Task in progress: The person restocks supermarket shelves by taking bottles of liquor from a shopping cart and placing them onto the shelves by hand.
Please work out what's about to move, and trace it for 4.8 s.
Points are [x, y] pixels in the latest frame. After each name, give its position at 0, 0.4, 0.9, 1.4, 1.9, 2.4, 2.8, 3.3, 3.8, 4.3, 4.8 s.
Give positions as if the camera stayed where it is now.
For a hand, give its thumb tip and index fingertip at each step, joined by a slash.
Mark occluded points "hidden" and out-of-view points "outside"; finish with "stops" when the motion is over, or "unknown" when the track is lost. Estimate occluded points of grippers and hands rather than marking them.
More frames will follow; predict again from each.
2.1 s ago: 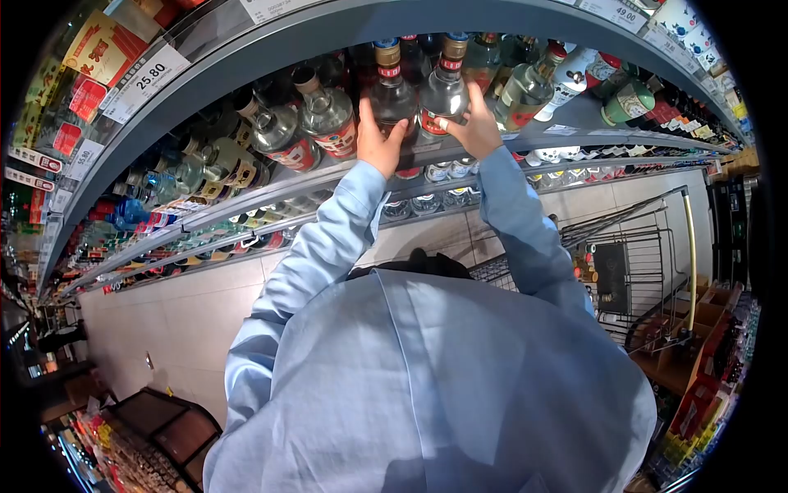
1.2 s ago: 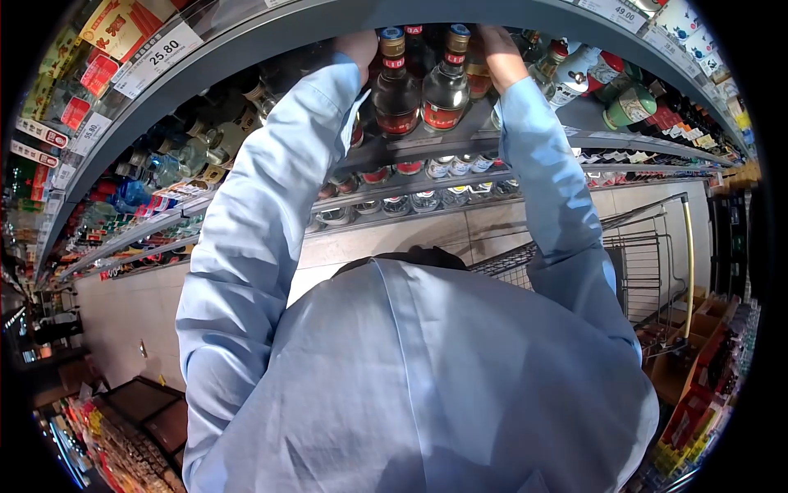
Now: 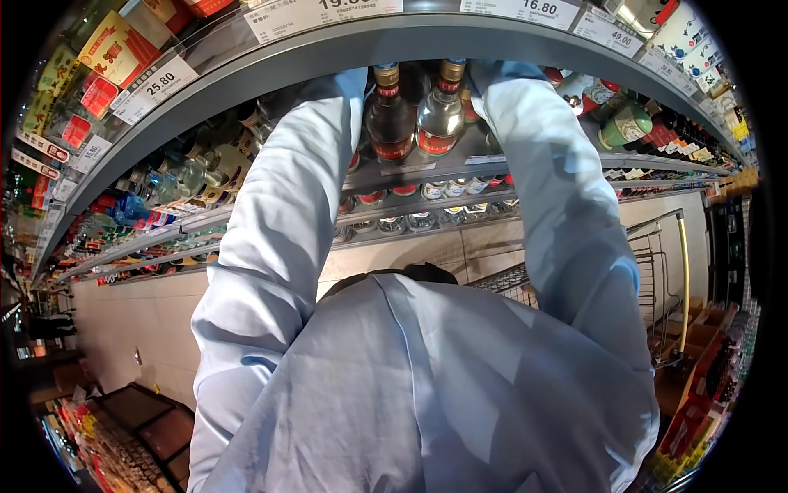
left hand: [355, 31]/[350, 23] [370, 38]/[361, 30] [401, 91]/[391, 78] [402, 92]/[398, 81] [404, 92]/[394, 79] [400, 92]/[392, 80] [404, 93]/[398, 77] [400, 171]/[370, 122] [368, 218]/[365, 184] [361, 261]/[361, 231] [349, 306]/[356, 288]

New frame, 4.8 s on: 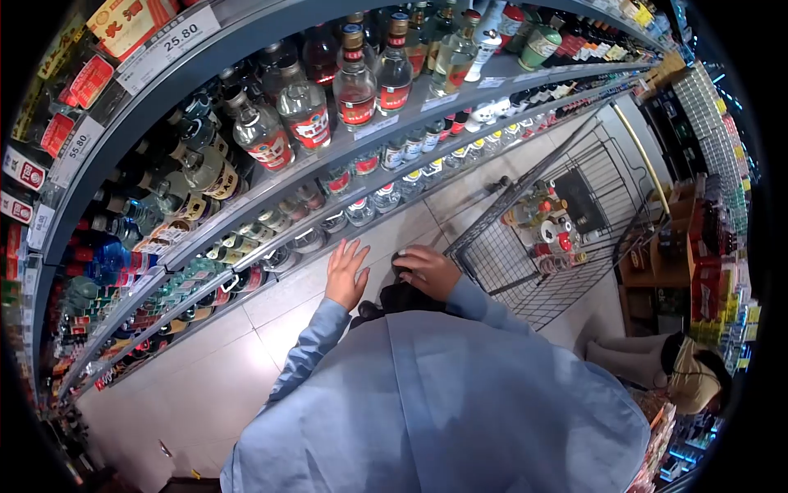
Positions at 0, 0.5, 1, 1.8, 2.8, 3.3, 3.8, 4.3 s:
tall red-capped bottle with cream and red label: hidden hidden [526, 207] [513, 198] [529, 189] [446, 186] [211, 212] [201, 100]
left hand: [366, 271]/[367, 249] [448, 272]/[455, 255] [479, 261]/[466, 254] [453, 215]/[444, 211] [543, 214]/[521, 166] [440, 300]/[428, 218] [231, 344]/[246, 244] [244, 282]/[216, 146]
right hand: [406, 276]/[400, 262] [514, 216]/[520, 202] [535, 209]/[537, 199] [519, 205]/[520, 199] [540, 122]/[528, 121] [457, 56]/[451, 65] [191, 45]/[186, 59] unknown

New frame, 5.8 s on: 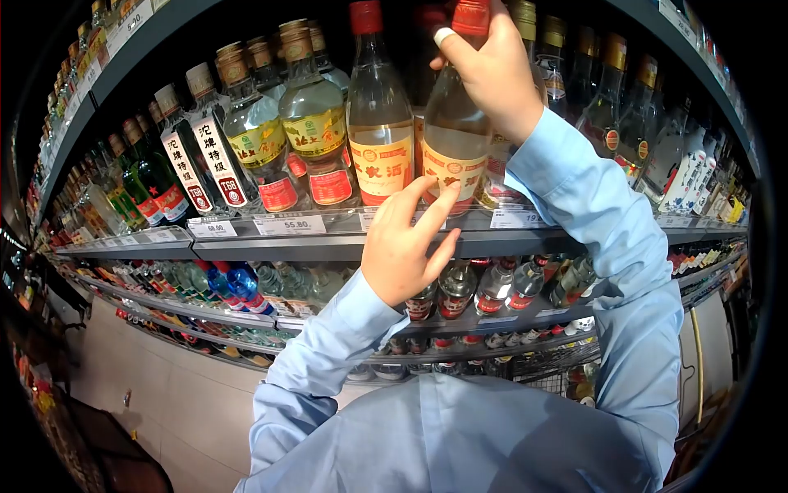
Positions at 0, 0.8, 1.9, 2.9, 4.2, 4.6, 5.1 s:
left hand: [448, 233]/[455, 185] [375, 154]/[380, 119] [391, 57]/[347, 6] [405, 82]/[365, 26] [405, 93]/[357, 34] [417, 158]/[430, 108] [413, 243]/[405, 194]
right hand: [441, 26]/[457, 2] [447, 25]/outside [451, 22]/outside [441, 52]/outside [444, 58]/outside [449, 119]/[450, 49] [432, 237]/[441, 185]

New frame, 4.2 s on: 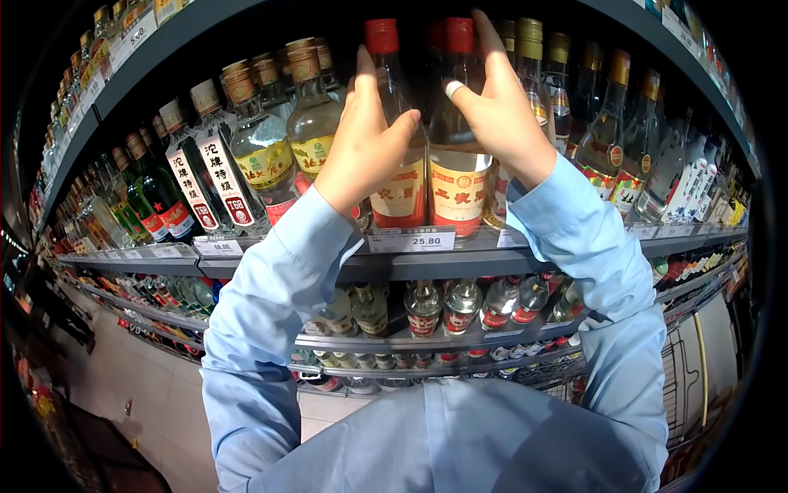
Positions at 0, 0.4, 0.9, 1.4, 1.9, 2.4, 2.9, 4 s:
gold-capped bottle with white and gold label: [529, 99] [529, 99] [529, 99] [529, 99] [529, 99] [529, 99] [529, 99] [541, 145]
left hand: [414, 116]/[366, 53] [427, 182]/[441, 133] [422, 265]/[415, 217] [427, 257]/[407, 208] [373, 247]/[342, 201] [357, 248]/[329, 207] [446, 276]/[434, 225] [521, 266]/[527, 215]
right hand: [454, 81]/[484, 6] [460, 144]/[462, 74] [441, 259]/[450, 208] [445, 257]/[453, 213] [419, 272]/[420, 224] [397, 259]/[398, 214] [469, 265]/[486, 222] [531, 171]/[538, 117]

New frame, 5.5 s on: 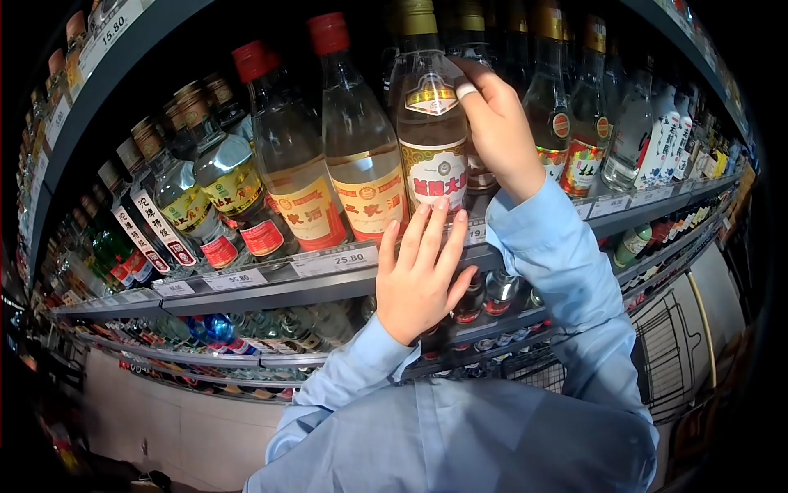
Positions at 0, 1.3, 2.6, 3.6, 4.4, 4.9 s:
left hand: [469, 267]/[463, 217] [467, 268]/[459, 217] [467, 268]/[461, 218] [468, 269]/[460, 218] [457, 277]/[438, 224] [451, 267]/[432, 214]
right hand: [461, 78]/[445, 62] [414, 42]/[408, 49] [427, 68]/[421, 55] [428, 67]/[415, 62] [465, 141]/[482, 81] [455, 188]/[476, 122]

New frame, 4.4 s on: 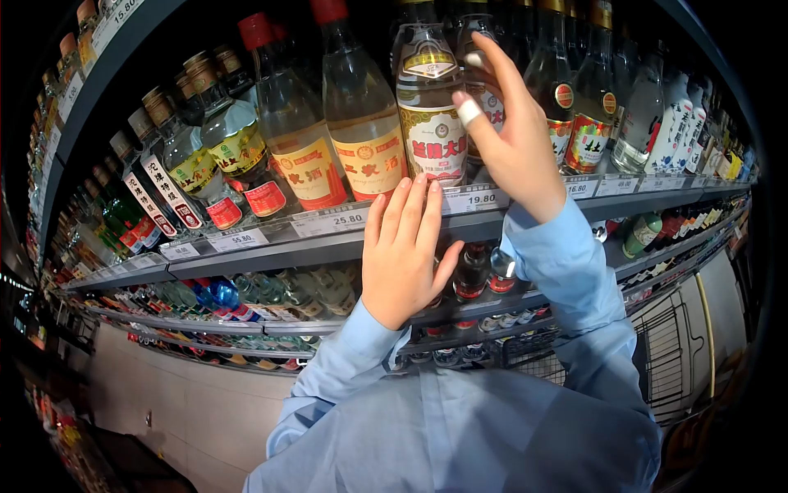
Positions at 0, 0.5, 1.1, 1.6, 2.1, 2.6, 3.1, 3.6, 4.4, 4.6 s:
left hand: [454, 242]/[435, 186] [449, 231]/[429, 175] [362, 339]/[357, 339] [357, 368]/[353, 367] [414, 396]/[413, 394] [554, 431]/[557, 421] [554, 424]/[556, 412] [558, 412]/[563, 402] [590, 396]/[586, 382] [587, 397]/[580, 385]
right hand: [459, 101]/[478, 45] [454, 151]/[475, 87] [478, 335]/[478, 330] [427, 392]/[426, 384] [487, 418]/[484, 406] [603, 428]/[606, 429] [602, 414]/[592, 415] [572, 427]/[581, 407] [603, 392]/[611, 370] [603, 392]/[614, 369]

